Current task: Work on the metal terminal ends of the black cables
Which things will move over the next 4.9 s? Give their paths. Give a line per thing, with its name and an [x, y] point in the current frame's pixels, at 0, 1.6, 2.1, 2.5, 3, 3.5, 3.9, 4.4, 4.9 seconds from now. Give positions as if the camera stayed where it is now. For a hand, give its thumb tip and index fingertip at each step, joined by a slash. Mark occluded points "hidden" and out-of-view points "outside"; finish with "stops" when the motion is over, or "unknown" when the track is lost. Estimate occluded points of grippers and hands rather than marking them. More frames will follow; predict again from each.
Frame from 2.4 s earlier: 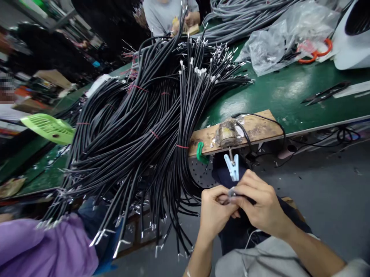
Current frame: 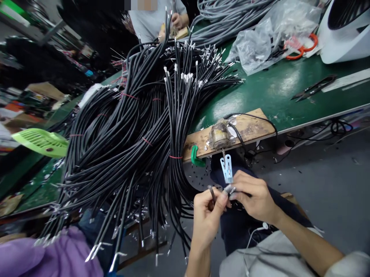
black cable bundle with red band: [176, 158] hidden hidden [191, 137] stops
single black cable: [220, 196] [217, 191] [217, 192] [216, 192] [216, 199] [229, 200] [232, 197] [232, 193] [233, 198]
left hand: [226, 193]/[228, 211] [228, 184]/[230, 193] [230, 186]/[231, 194] [230, 186]/[230, 194] [232, 194]/[233, 200] [238, 201]/[242, 197] [238, 198]/[241, 195] [232, 194]/[237, 203] [233, 193]/[232, 220]

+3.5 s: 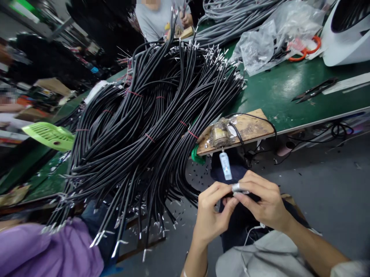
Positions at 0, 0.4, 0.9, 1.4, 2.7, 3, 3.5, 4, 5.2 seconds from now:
single black cable: [227, 196] [230, 194] [230, 190] [231, 194] [214, 188] [220, 200] [226, 200] [226, 196] [217, 190]
left hand: [236, 198]/[239, 194] [235, 195]/[239, 192] [230, 191]/[234, 200] [230, 189]/[228, 215] [225, 185]/[223, 188] [222, 198]/[222, 201] [224, 203]/[227, 205] [224, 196]/[229, 209] [223, 189]/[223, 194]
right hand: [238, 194]/[235, 195] [240, 184]/[244, 198] [239, 183]/[236, 191] [235, 191]/[235, 191] [226, 154]/[219, 165] [236, 167]/[235, 171] [247, 210]/[237, 211] [232, 190]/[238, 188] [228, 152]/[217, 163]

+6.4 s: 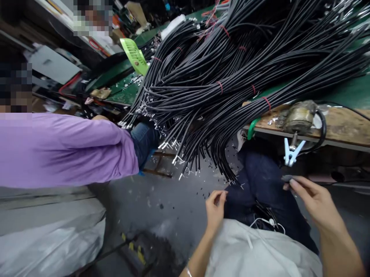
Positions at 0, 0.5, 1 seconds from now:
left hand: [226, 192]/[229, 194] [217, 170]/[228, 170] [222, 192]/[248, 195]
right hand: [289, 182]/[285, 180] [271, 191]/[268, 190] [277, 193]/[274, 192]

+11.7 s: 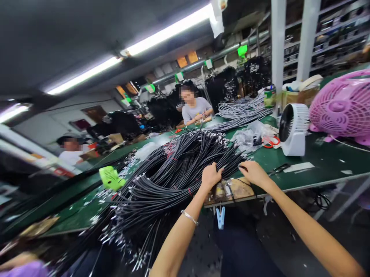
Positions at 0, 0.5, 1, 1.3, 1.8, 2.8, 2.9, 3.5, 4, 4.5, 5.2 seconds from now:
black cable bundle with red band: [190, 192] [189, 199] [189, 193] [185, 197] [181, 203] [181, 207] stops
small bunch of black cables: [228, 164] [219, 196] [206, 239] [214, 231] [200, 242] [203, 241] [202, 238] [203, 234] [204, 234] [202, 229] [205, 225]
right hand: [238, 170]/[235, 171] [203, 173]/[203, 170] [206, 181]/[213, 176] [203, 183]/[209, 176] [204, 178]/[208, 177] [220, 236]/[231, 252] [224, 226]/[229, 242] [220, 237]/[218, 240] [220, 236]/[220, 240] [224, 239]/[221, 236] [220, 222]/[226, 233]

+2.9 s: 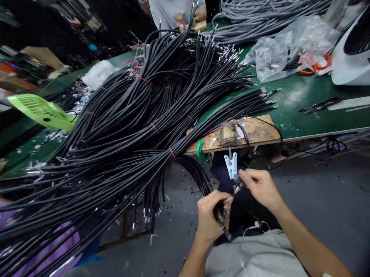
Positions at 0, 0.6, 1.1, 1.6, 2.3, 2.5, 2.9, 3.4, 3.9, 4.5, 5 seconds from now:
small bunch of black cables: [205, 186] [207, 184] [209, 184] [207, 179] [213, 177] [216, 175] [216, 172] [216, 170] [219, 174] [213, 180] [209, 183]
left hand: [230, 203]/[232, 203] [228, 199]/[231, 200] [229, 199]/[231, 203] [229, 194]/[231, 196] [234, 201]/[239, 200] [230, 194]/[235, 193] [231, 185]/[235, 182] [234, 185]/[240, 180] [236, 195]/[225, 185] [243, 211]/[232, 199] [235, 201]/[237, 201]
right hand: [236, 176]/[241, 190] [233, 190]/[229, 190] [233, 187]/[232, 191] [238, 191]/[234, 187] [235, 174]/[239, 184] [235, 155]/[227, 169] [234, 154]/[223, 165] [237, 154]/[224, 168] [244, 176]/[238, 181] [236, 204]/[232, 207] [238, 178]/[243, 194]

